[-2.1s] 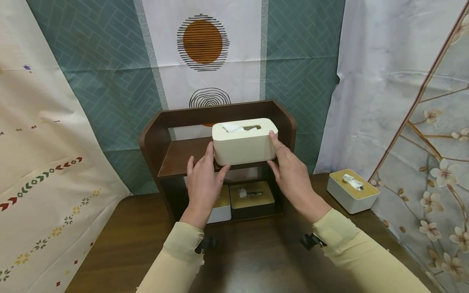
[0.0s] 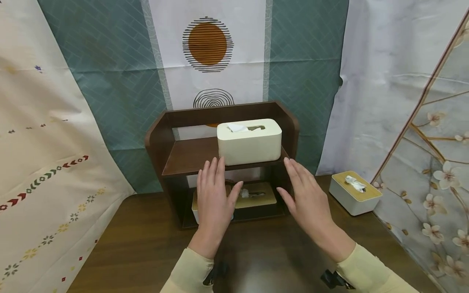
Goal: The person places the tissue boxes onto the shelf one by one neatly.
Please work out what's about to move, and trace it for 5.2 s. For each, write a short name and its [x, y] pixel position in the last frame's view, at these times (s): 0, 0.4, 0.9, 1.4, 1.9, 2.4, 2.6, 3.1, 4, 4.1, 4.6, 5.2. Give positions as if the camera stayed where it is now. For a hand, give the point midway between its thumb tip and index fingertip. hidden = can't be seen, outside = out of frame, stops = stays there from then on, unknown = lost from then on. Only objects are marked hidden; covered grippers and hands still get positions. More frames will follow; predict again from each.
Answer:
white tissue box with wooden lid: [355, 193] [355, 193] [355, 193] [355, 193] [355, 193] [355, 193] [355, 193] [355, 193] [352, 191] [353, 191] [348, 195] [342, 207]
left hand: [231, 171] [249, 190] [264, 204] [276, 210] [286, 214] [290, 215] [292, 216] [303, 218] unknown
right hand: [281, 176] [283, 193] [293, 208] [304, 212] [315, 212] [328, 210] [332, 209] [346, 201] [351, 201] [351, 202] [351, 208] [350, 222]

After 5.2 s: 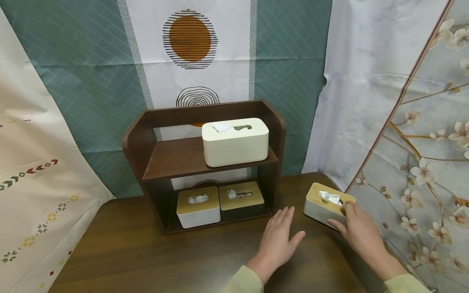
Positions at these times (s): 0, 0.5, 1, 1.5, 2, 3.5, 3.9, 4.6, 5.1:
white tissue box with wooden lid: [329, 206] [327, 207] [329, 208] [328, 207] [324, 211] [317, 218] [311, 220] [299, 219] [282, 219]
left hand: [298, 220] [304, 214] [312, 206] unknown
right hand: [335, 219] [338, 215] [338, 215] [338, 215] [335, 219] [331, 220] [327, 221] [315, 222] [299, 220]

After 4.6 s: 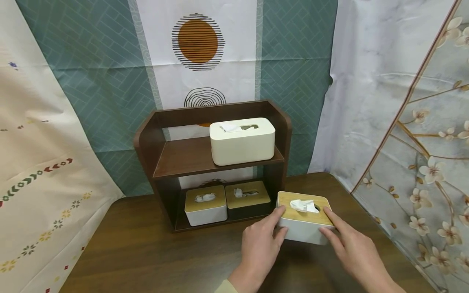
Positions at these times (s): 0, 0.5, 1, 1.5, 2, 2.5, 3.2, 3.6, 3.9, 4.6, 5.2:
white tissue box with wooden lid: [305, 216] [288, 216] [266, 213] [242, 209] [216, 202] [195, 187] [181, 169] [181, 162] [182, 158] [184, 153] [185, 148]
left hand: [285, 218] [268, 219] [246, 219] [220, 219] [191, 214] [167, 201] [154, 178] [156, 167] [158, 162] [162, 156] [167, 157]
right hand: [322, 220] [305, 218] [283, 213] [258, 209] [233, 202] [214, 188] [196, 166] [198, 160] [201, 159] [205, 173] [205, 176]

